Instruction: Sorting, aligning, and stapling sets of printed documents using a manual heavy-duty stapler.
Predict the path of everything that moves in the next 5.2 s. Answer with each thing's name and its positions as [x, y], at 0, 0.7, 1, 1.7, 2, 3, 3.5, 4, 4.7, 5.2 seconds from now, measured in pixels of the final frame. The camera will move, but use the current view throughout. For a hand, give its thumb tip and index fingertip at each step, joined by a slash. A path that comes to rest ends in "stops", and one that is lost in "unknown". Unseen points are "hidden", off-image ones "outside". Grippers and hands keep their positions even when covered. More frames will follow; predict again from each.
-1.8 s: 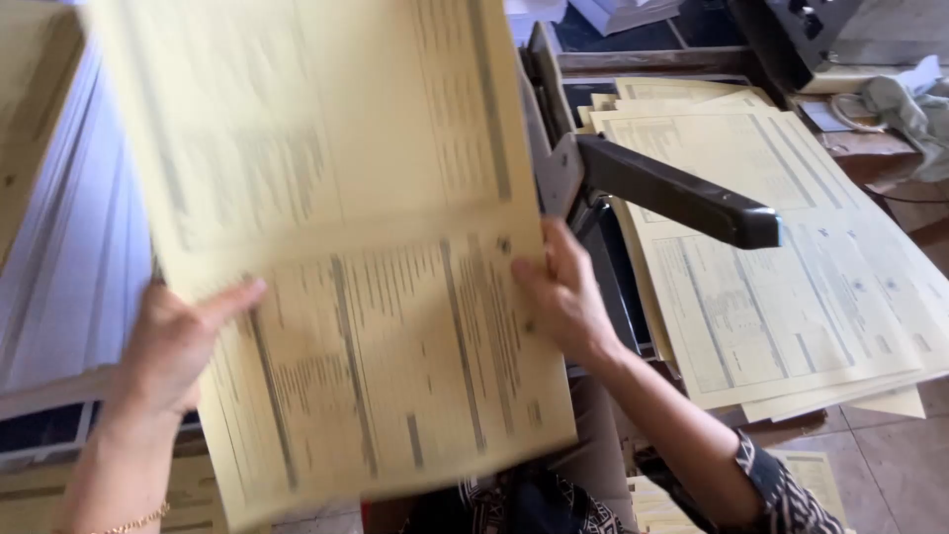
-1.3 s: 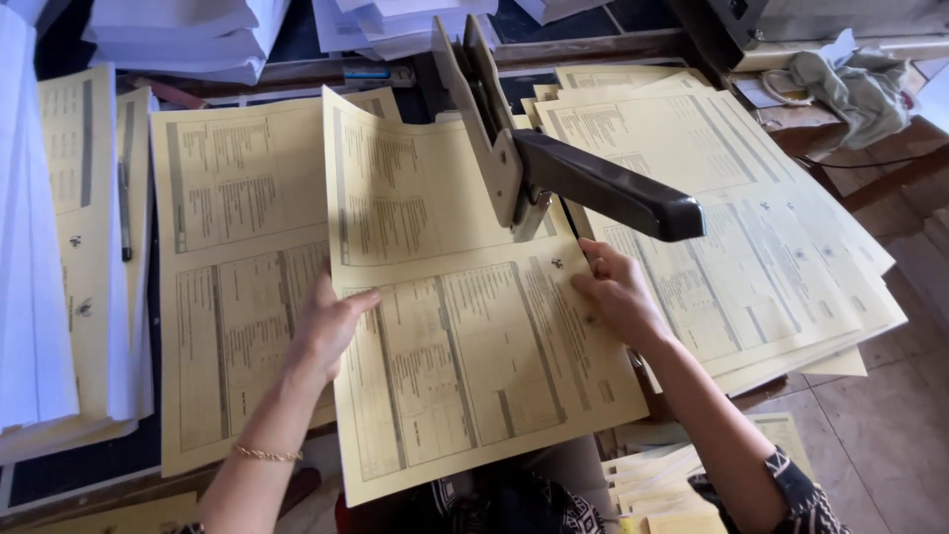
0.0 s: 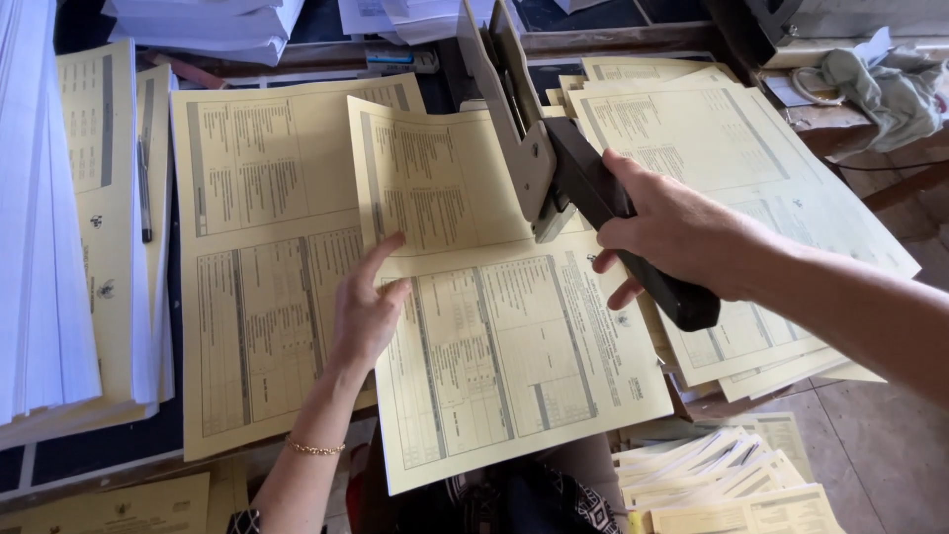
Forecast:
yellow printed document set: [489, 263] [501, 269] [497, 266] [605, 249] [599, 246] [614, 241] [625, 244] [670, 284] [758, 247] [757, 209]
yellow printed document set: [289, 237] [289, 237] [289, 237] [289, 237] [289, 237] [289, 237] [289, 237] [289, 237] [328, 234] [313, 233]
black stapler lever handle: [630, 223] [611, 233] [650, 179] [650, 179] [650, 179] [584, 233] [659, 184] stops
left hand: [411, 283]/[405, 235] [400, 266]/[369, 199] [399, 288]/[346, 216] [480, 254]/[465, 203] [483, 256]/[458, 205] [481, 258]/[459, 211] [493, 257]/[475, 200] [464, 294]/[456, 261] [452, 234]/[446, 250] [435, 234]/[428, 231]
right hand: [604, 242]/[610, 152] [586, 262]/[583, 175] [645, 206]/[621, 221] [728, 289]/[723, 259] [726, 284]/[716, 254] [575, 299]/[576, 219] [699, 288]/[638, 315] [710, 420]/[711, 400] [895, 354]/[935, 352] [657, 270]/[648, 240]

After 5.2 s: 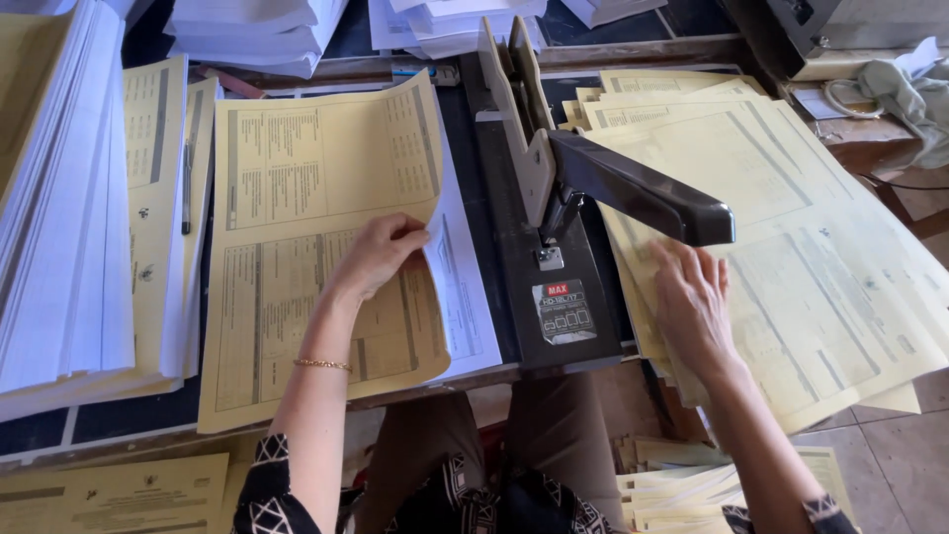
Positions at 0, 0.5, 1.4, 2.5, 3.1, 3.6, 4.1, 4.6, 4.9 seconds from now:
yellow printed document set: [326, 230] [338, 233] [320, 227] [323, 227] [324, 227] [329, 231] [341, 171] [272, 143] [287, 157]
left hand: [438, 234]/[433, 232] [474, 243]/[450, 225] [434, 228]/[432, 224] [438, 225]/[435, 225] [440, 242]/[436, 228] [436, 232]/[434, 225] [220, 223]/[152, 197] [114, 207]/[85, 175] [124, 217]/[106, 165]
right hand: [661, 279]/[654, 249] [531, 313]/[518, 300] [454, 268]/[443, 267] [433, 256]/[434, 255] [433, 262]/[431, 250] [436, 231]/[444, 250] [468, 214]/[472, 179] [419, 168]/[422, 107] [450, 165]/[457, 133]

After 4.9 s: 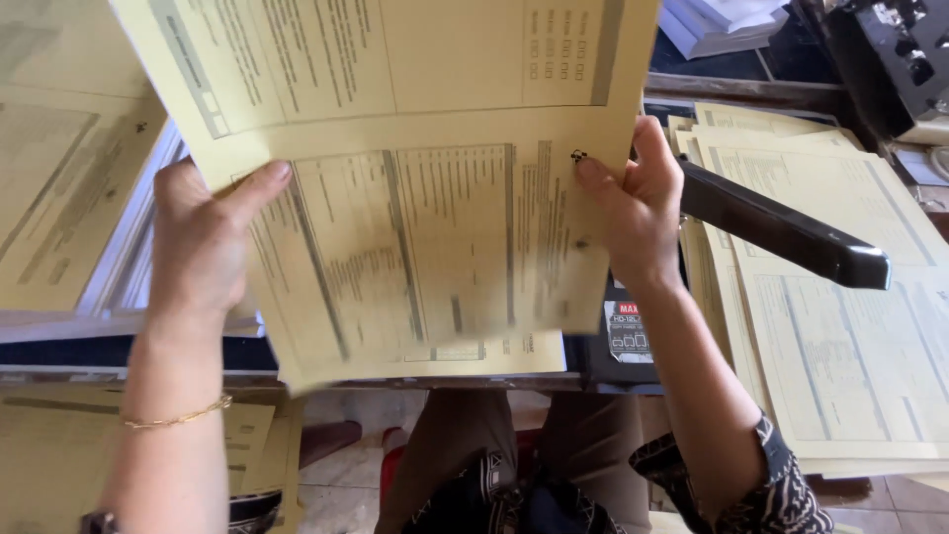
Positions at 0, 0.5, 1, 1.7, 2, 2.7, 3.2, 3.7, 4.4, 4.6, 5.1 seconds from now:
yellow printed document set: [418, 136] [427, 206] [413, 168] [579, 272] [574, 272] [574, 266] [572, 269] [573, 273] [684, 279] [676, 279] [676, 274]
black stapler lever handle: [778, 224] [778, 224] [778, 224] [778, 224] [778, 224] [778, 224] [702, 256] [757, 218] stops
left hand: [292, 167]/[284, 118] [332, 233]/[328, 186] [322, 245]/[303, 219] [508, 295]/[472, 279] [509, 296]/[490, 222] [496, 295]/[507, 256] [492, 288]/[506, 247] [492, 293]/[456, 217] [573, 291]/[555, 229] [576, 283]/[556, 224] [575, 275]/[559, 218]
right hand: [584, 166]/[597, 138] [572, 234]/[572, 215] [582, 219]/[587, 181] [701, 356]/[711, 309] [695, 341]/[708, 306] [807, 145]/[782, 165] [680, 309]/[710, 217] [776, 171]/[736, 160] [845, 360]/[838, 332] [836, 354]/[831, 324] [825, 351]/[822, 323]

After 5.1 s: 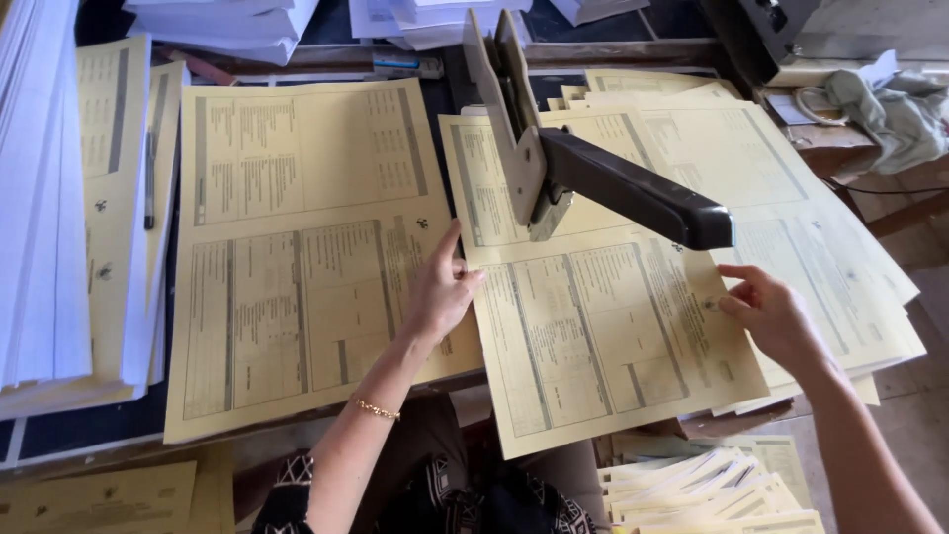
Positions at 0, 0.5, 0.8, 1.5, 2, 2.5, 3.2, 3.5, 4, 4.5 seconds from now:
yellow printed document set: [586, 248] [582, 249] [580, 250] [579, 256] [615, 287] [769, 219] [719, 219] stops
yellow printed document set: [311, 227] [311, 227] [311, 227] [311, 227] [311, 227] [319, 231] [314, 218] [295, 214] [310, 213] [309, 202]
black stapler lever handle: [638, 188] [632, 194] [601, 233] [634, 190] stops
left hand: [481, 269]/[455, 212] [477, 272]/[466, 221] [477, 269]/[469, 220] [479, 274]/[453, 211] [481, 308]/[479, 257] [447, 236]/[433, 239] [434, 232]/[422, 227] [430, 228]/[424, 224] [427, 229]/[420, 227] [437, 230]/[419, 221]
right hand: [723, 300]/[718, 274] [593, 195]/[584, 164] [582, 265]/[580, 175] [641, 145]/[605, 118] [670, 447]/[670, 437] [832, 373]/[837, 370] [439, 287]/[429, 276] [432, 275]/[425, 276] [444, 275]/[429, 277] [424, 268]/[408, 265]

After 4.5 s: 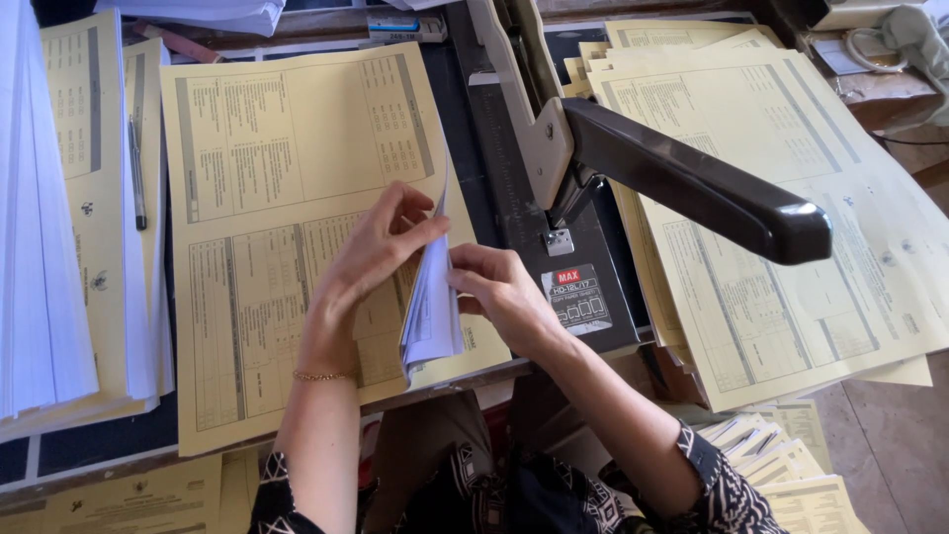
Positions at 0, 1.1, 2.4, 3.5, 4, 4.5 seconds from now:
yellow printed document set: [308, 218] [303, 219] [305, 222] [334, 186] [241, 154] [267, 151]
left hand: [454, 224]/[433, 211] [448, 224]/[433, 219] [438, 229]/[427, 218] [135, 249]/[79, 217] [63, 287]/[8, 212] [134, 263]/[107, 225]
right hand: [442, 268]/[423, 263] [437, 272]/[440, 276] [435, 274]/[438, 273] [488, 207]/[491, 171] [469, 188]/[473, 113] [483, 209]/[477, 173]

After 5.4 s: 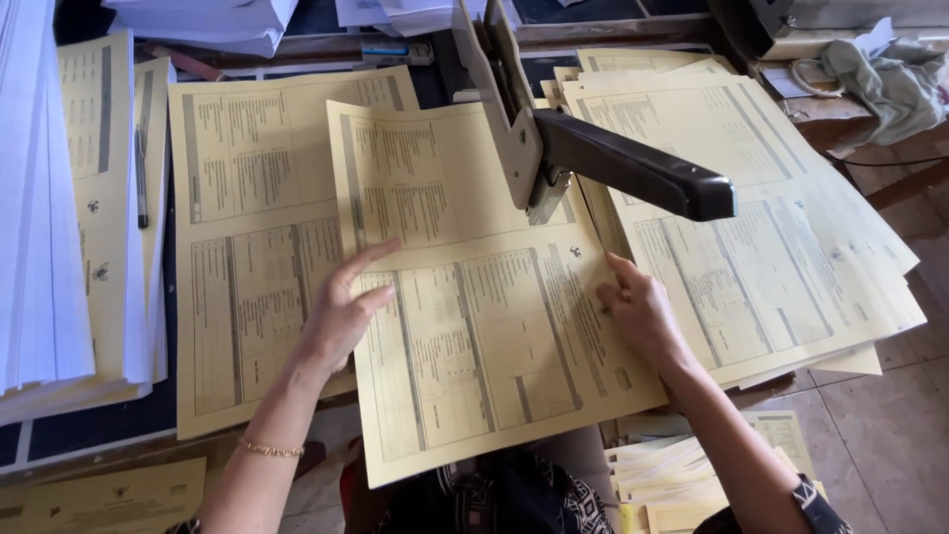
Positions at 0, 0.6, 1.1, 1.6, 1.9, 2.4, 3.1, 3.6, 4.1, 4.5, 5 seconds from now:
yellow printed document set: [482, 255] [475, 251] [471, 243] [476, 250] [475, 251] [486, 253] [580, 235] [578, 232] [571, 234] [582, 236] [570, 231]
black stapler lever handle: [635, 165] [635, 165] [574, 209] [634, 165] [631, 166] [631, 166] [631, 166] [631, 166] [604, 207] [563, 215] [630, 165]
left hand: [396, 287]/[402, 232] [391, 277]/[394, 238] [386, 279]/[389, 234] [390, 278]/[334, 204] [388, 270]/[342, 210] [388, 274]/[337, 213] [469, 248]/[449, 200] [472, 247]/[449, 195] [470, 247]/[450, 195] [471, 254]/[447, 206] [474, 247]/[446, 195]
right hand: [592, 294]/[601, 255] [679, 87]/[637, 109] [564, 265]/[573, 165] [637, 114]/[598, 106] [597, 303]/[592, 270] [609, 327]/[617, 308] [721, 289]/[714, 257] [709, 158]/[687, 140] [577, 245]/[565, 150] [558, 282]/[557, 210] [703, 159]/[627, 145]

